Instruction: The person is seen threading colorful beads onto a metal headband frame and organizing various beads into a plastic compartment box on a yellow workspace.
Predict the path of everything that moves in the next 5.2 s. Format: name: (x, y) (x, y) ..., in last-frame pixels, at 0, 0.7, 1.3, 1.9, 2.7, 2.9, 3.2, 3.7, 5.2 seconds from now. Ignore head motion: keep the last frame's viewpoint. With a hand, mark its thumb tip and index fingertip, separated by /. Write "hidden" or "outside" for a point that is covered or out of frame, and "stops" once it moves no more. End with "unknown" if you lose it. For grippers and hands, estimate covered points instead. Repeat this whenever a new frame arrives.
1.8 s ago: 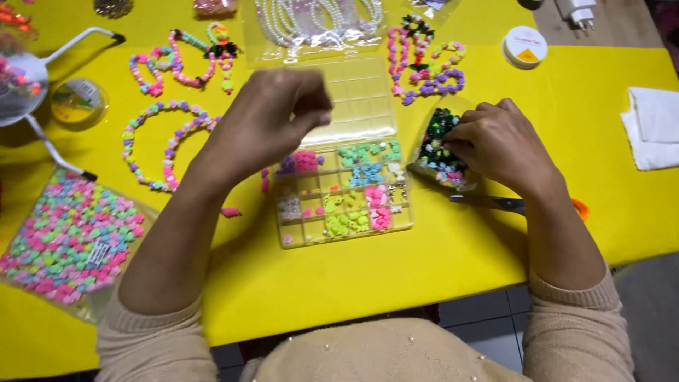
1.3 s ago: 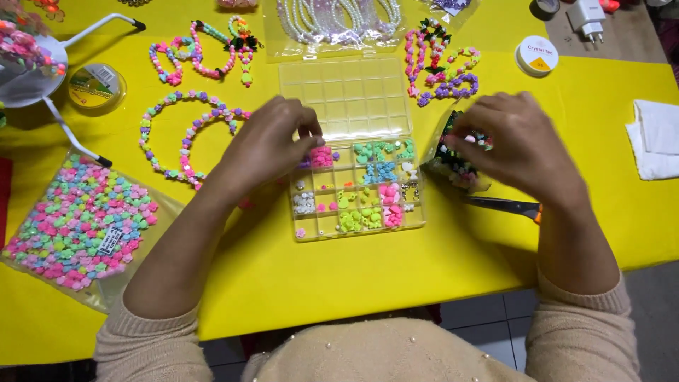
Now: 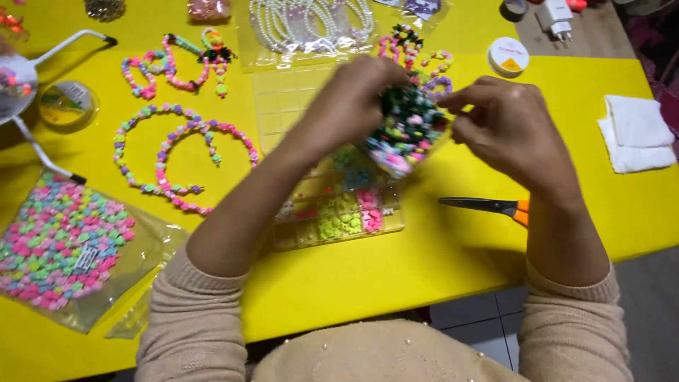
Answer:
small clear tub of dark green and pastel beads: (404, 128) (277, 110) (240, 116) stops
left hand: (385, 104)/(407, 91) (267, 104)/(285, 97) (275, 123)/(270, 123) (256, 118)/(253, 121) (269, 121)/(270, 124) (268, 123)/(269, 122) (270, 124)/(276, 127) (282, 152)/(277, 159) (166, 14)/(149, 53)
right hand: (459, 120)/(437, 105) (332, 146)/(329, 140) (301, 111)/(293, 110) (281, 136)/(276, 131) (307, 111)/(294, 117) (307, 112)/(302, 118) (318, 96)/(304, 100) (318, 93)/(315, 90) (286, 215)/(295, 225)

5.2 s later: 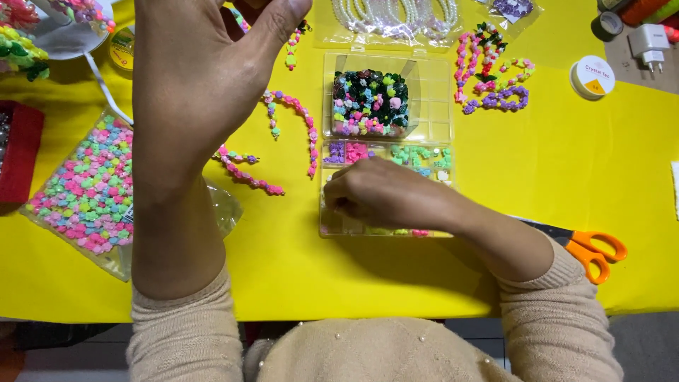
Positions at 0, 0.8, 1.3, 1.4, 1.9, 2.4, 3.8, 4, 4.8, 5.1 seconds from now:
left hand: outside/(278, 15) (359, 71)/(349, 70) (349, 92)/(362, 94) (351, 93)/(363, 95) (371, 101)/(368, 102) (374, 94)/(369, 94) unknown
right hand: (342, 204)/(351, 216) (375, 109)/(379, 101) (404, 85)/(398, 89) (406, 85)/(400, 88) (402, 88)/(400, 87) (421, 64)/(419, 70) (387, 138)/(367, 153) (398, 77)/(392, 73) (395, 77)/(373, 75) (377, 99)/(366, 82)

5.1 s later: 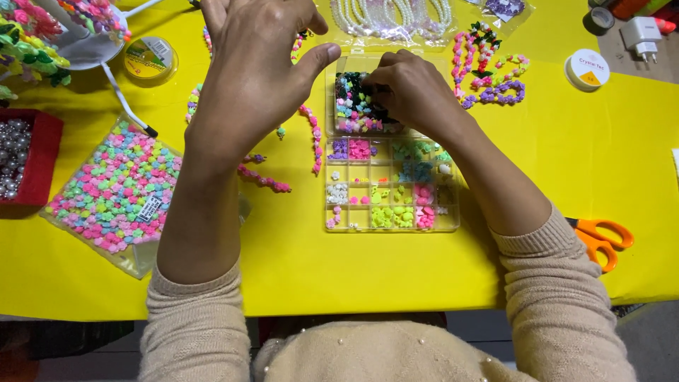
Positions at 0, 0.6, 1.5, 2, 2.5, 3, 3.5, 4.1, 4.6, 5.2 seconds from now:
left hand: (340, 48)/(317, 37) (357, 79)/(354, 69) (350, 71)/(347, 70) (340, 72)/(346, 74) (350, 67)/(345, 68) (344, 39)/(334, 46) (343, 84)/(348, 74) (341, 107)/(343, 98) (316, 116)/(316, 136) (309, 100)/(292, 97)
right hand: (375, 98)/(365, 82) (372, 76)/(369, 77) (388, 78)/(382, 86) (382, 85)/(369, 86) (388, 73)/(380, 73) (338, 160)/(344, 165) (389, 106)/(370, 113) (367, 98)/(367, 93) (372, 99)/(383, 95) (353, 136)/(355, 142)

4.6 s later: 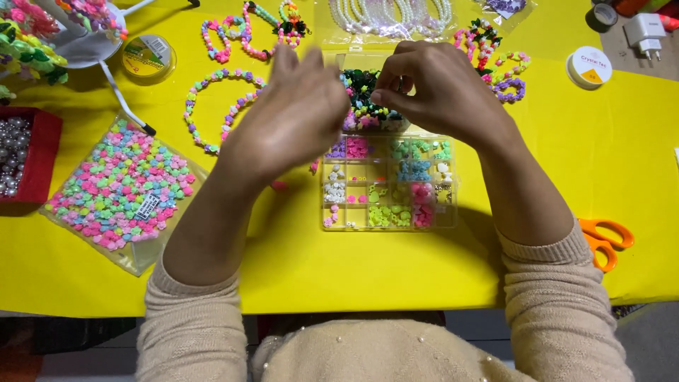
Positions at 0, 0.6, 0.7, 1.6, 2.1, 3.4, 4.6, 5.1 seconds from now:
left hand: (314, 115)/(314, 135) (307, 99)/(290, 95) (318, 95)/(291, 87) (326, 100)/(339, 89) (329, 102)/(335, 107) (346, 99)/(344, 107) (338, 68)/(308, 60) (344, 60)/(312, 55)
right hand: (371, 98)/(382, 93) (352, 135)/(353, 141) (375, 89)/(370, 92) (364, 130)/(358, 122) (380, 93)/(372, 87) (385, 104)/(394, 111) (377, 136)/(389, 146) (377, 156)/(383, 163)

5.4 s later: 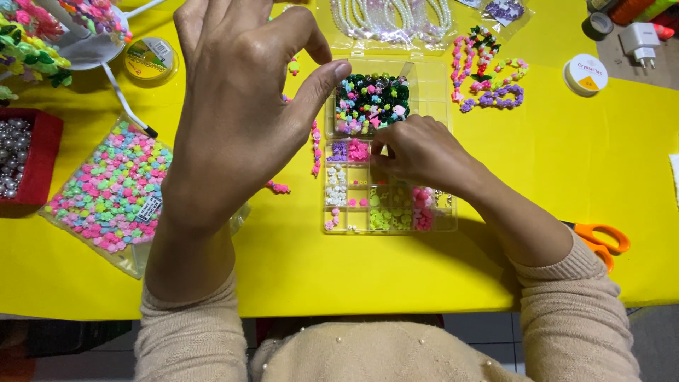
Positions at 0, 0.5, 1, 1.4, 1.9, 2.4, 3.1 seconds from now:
left hand: (350, 68)/(320, 61) (343, 56)/(317, 56) (345, 98)/(347, 101) (345, 96)/(347, 94) (337, 96)/(345, 99) (348, 97)/(349, 99) (358, 72)/(348, 70)
right hand: (383, 161)/(387, 166) (390, 79)/(384, 78) (373, 90)/(373, 87) (378, 86)/(374, 80) (379, 81)/(376, 77) (387, 82)/(373, 77) (379, 137)/(368, 149)

